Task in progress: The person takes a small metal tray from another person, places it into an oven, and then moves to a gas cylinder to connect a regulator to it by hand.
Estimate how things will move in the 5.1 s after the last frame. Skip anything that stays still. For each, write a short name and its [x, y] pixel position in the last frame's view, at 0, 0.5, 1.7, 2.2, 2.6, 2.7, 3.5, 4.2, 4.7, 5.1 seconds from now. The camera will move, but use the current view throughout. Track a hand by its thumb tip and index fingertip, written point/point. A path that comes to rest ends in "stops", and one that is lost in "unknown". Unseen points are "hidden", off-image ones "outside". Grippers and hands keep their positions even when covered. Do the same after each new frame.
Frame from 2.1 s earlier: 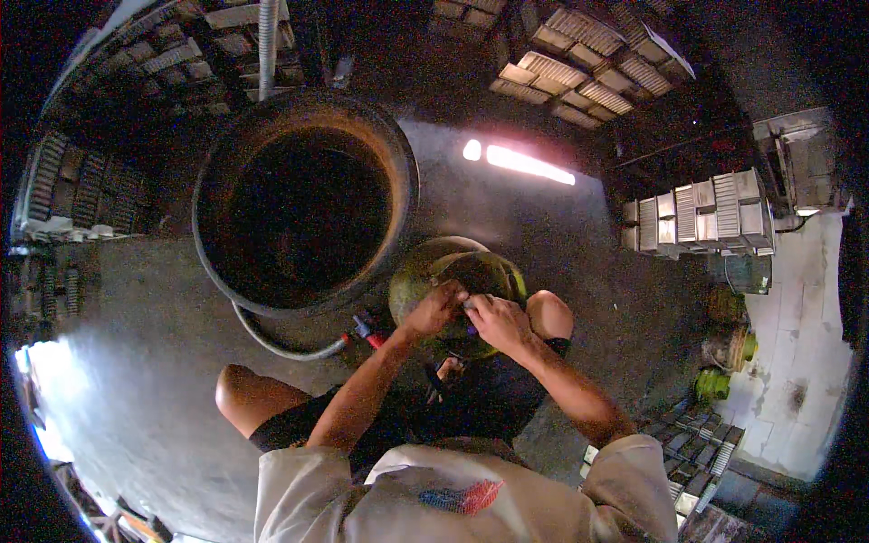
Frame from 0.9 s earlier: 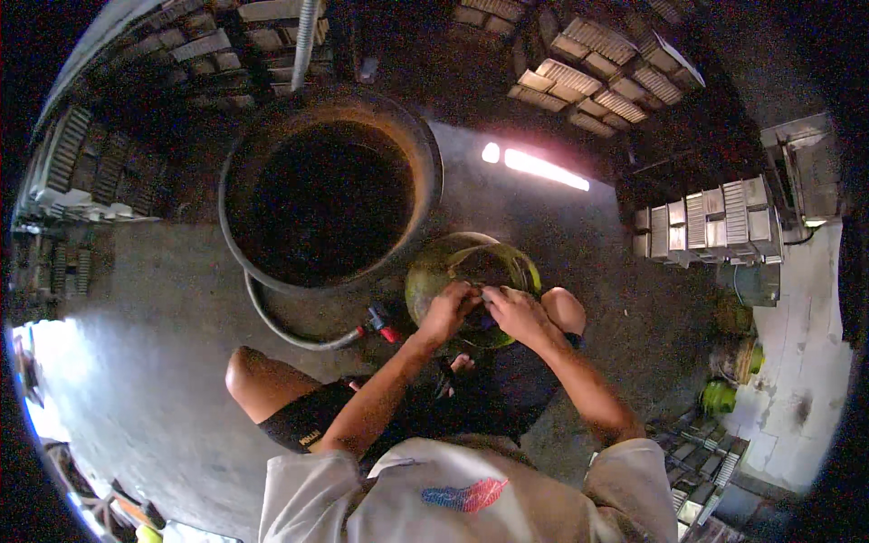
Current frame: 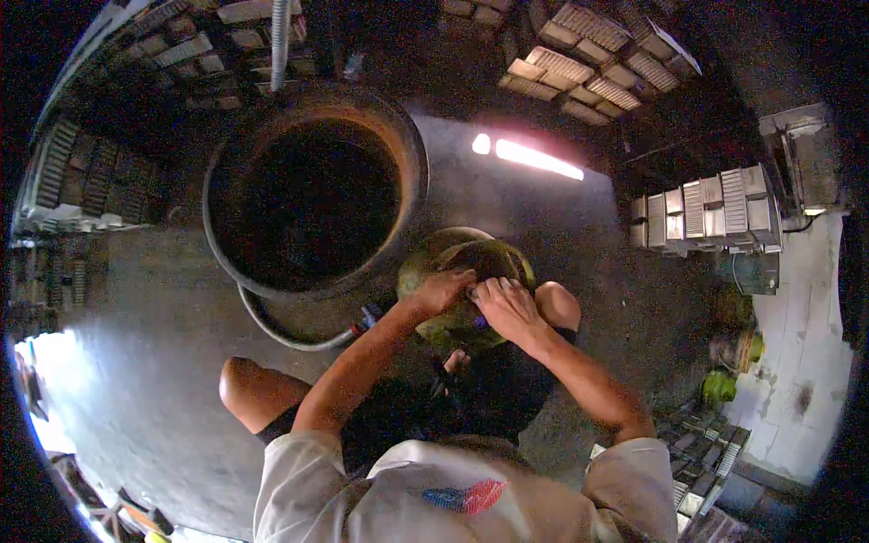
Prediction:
left hand: [464, 294]/[475, 278] [481, 289]/[477, 286] [453, 308]/[450, 310] [447, 316]/[443, 308] [480, 301]/[475, 285] [481, 298]/[474, 281] [499, 273]/[494, 272] [482, 289]/[488, 272] [483, 294]/[474, 282] [483, 295]/[478, 285]
right hand: [479, 299]/[486, 295] [477, 300]/[484, 287] [476, 297]/[482, 283] [475, 285]/[486, 281] [478, 277]/[485, 281] [479, 274]/[485, 279] [512, 262]/[515, 247] [481, 274]/[483, 267] [485, 278]/[488, 282] [486, 274]/[487, 281]

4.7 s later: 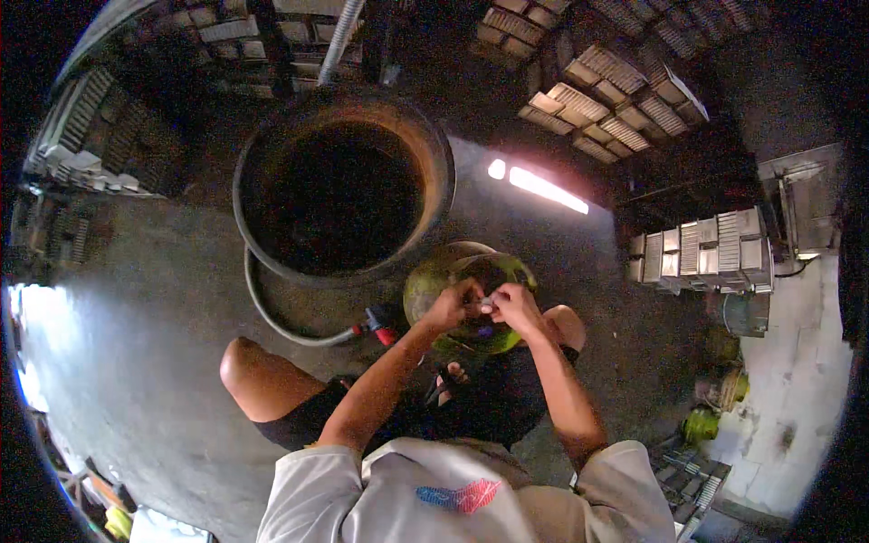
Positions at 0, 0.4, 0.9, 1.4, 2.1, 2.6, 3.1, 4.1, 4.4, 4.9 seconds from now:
right hand: [490, 294]/[491, 298] [491, 290]/[490, 297] [493, 291]/[493, 295] [490, 311]/[492, 302] [484, 305]/[493, 301] [487, 309]/[491, 301] stops

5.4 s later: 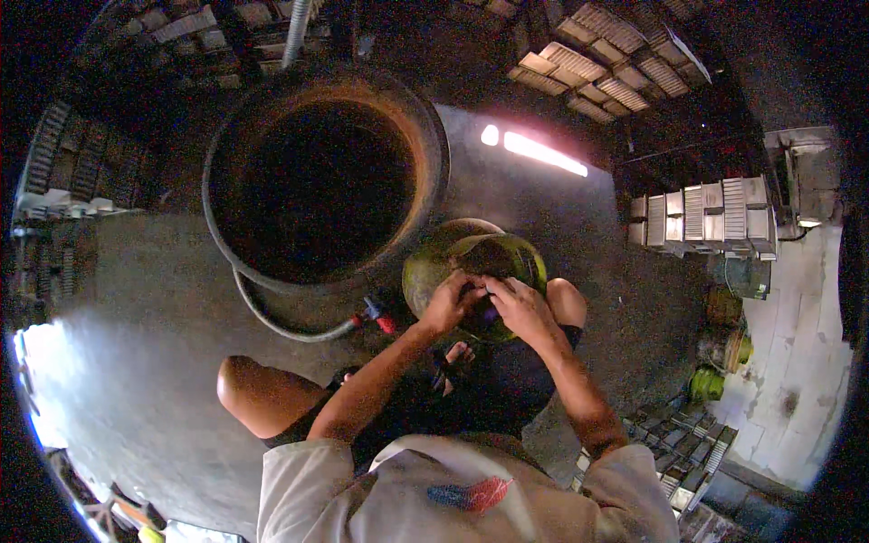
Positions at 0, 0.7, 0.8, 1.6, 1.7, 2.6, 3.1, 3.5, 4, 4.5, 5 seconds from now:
left hand: [479, 292]/[477, 285] [477, 289]/[477, 288] [477, 291]/[477, 290] [477, 274]/[476, 273] [469, 276]/[469, 278] [428, 353]/[424, 342] [424, 352]/[421, 344] [462, 302]/[462, 289] [481, 301]/[483, 280] [481, 294]/[483, 279] [475, 295]/[466, 280]
right hand: [494, 295]/[492, 282] [490, 291]/[494, 285] [490, 291]/[494, 285] [488, 291]/[494, 284] [488, 290]/[494, 283] [489, 291]/[489, 275] [478, 281]/[493, 280] [481, 283]/[492, 273] [481, 289]/[493, 278] [559, 283]/[563, 277] [550, 272]/[551, 266]

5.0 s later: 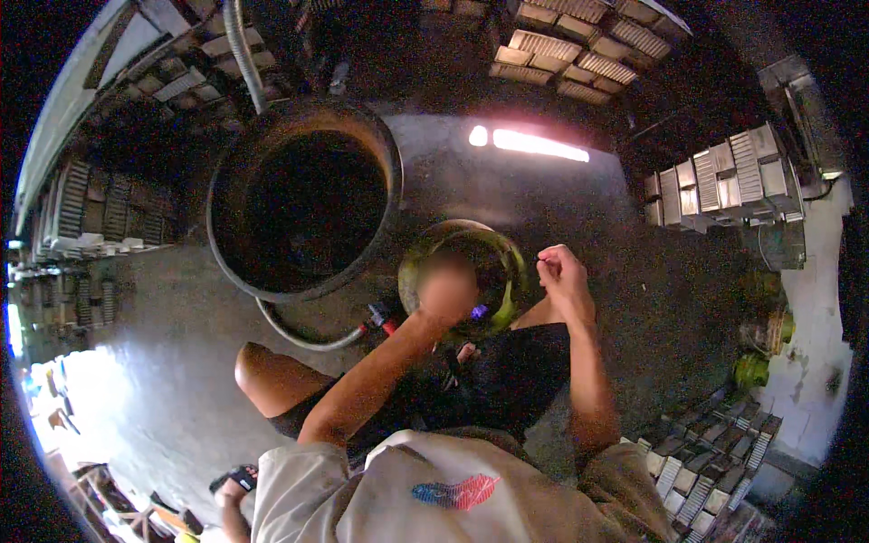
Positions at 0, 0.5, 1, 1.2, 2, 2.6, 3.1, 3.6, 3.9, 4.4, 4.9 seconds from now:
small purple plastic cap: [478, 311] [478, 311] [478, 311] [478, 311] [475, 309] hidden hidden [464, 307] [553, 289] [542, 280] hidden
left hand: [470, 295]/[461, 282] [456, 286]/[459, 273] [466, 283]/[465, 274] [466, 286]/[465, 279] [453, 308]/[454, 303] [446, 302]/[447, 293] [439, 296]/[445, 289] [417, 302]/[418, 298] [407, 311]/[403, 305] [397, 314]/[378, 303] [390, 326]/[371, 313]
right hand: [540, 263]/[541, 257] [484, 277]/[483, 269] [482, 279]/[481, 271] [481, 279]/[482, 271] [480, 300]/[479, 297] [454, 307]/[458, 307] [446, 288]/[451, 293] [467, 312]/[460, 304] [539, 297]/[540, 287] [540, 279]/[545, 277] [517, 255]/[530, 242]

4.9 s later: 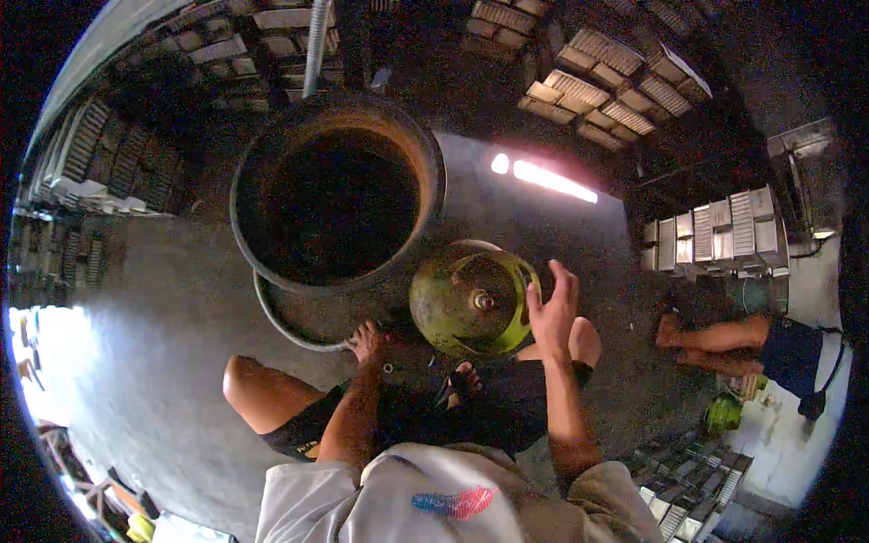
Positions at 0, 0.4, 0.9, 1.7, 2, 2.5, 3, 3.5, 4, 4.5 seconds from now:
green gas cylinder: [475, 299] [470, 298] [453, 317] [450, 317] [461, 315] stops
red and blue gas regulator with hose: [384, 338] [385, 338] [389, 394] [464, 384] [467, 373] [480, 386] [479, 381] [489, 357] [483, 344] [498, 330]
left hand: [384, 336]/[367, 320] [381, 344]/[368, 324] [372, 395]/[365, 368] [425, 380]/[420, 356] [415, 360]/[409, 342] [429, 368]/[423, 348] [461, 387]/[455, 360] [477, 377]/[463, 356] [481, 367]/[458, 362] [487, 334]/[471, 331]
right hand: [532, 281]/[545, 271] [507, 272]/[522, 271] [471, 282]/[479, 263] [459, 276]/[471, 272] [483, 285]/[497, 286] [499, 323]/[513, 309] [482, 360]/[494, 344] [490, 346]/[498, 336] [489, 332]/[487, 334] [491, 334]/[483, 333]

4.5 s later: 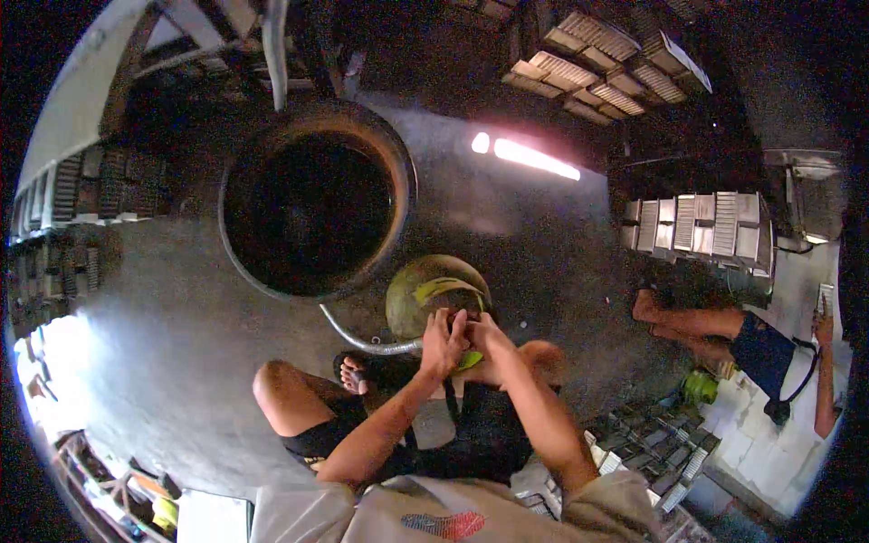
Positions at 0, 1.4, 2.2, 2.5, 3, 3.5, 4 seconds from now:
red and blue gas regulator with hose: [462, 333] [442, 345] [443, 343] [445, 340] [454, 344] stops
left hand: [460, 319]/[448, 313] [435, 332]/[425, 327] [440, 328]/[420, 319] [438, 329]/[418, 321] [448, 332]/[433, 323] stops
right hand: [467, 314]/[459, 312] [436, 354]/[437, 346] [438, 336]/[435, 330] [448, 342]/[445, 342] [459, 343]/[453, 335] [462, 345]/[457, 336] [462, 349]/[455, 336]

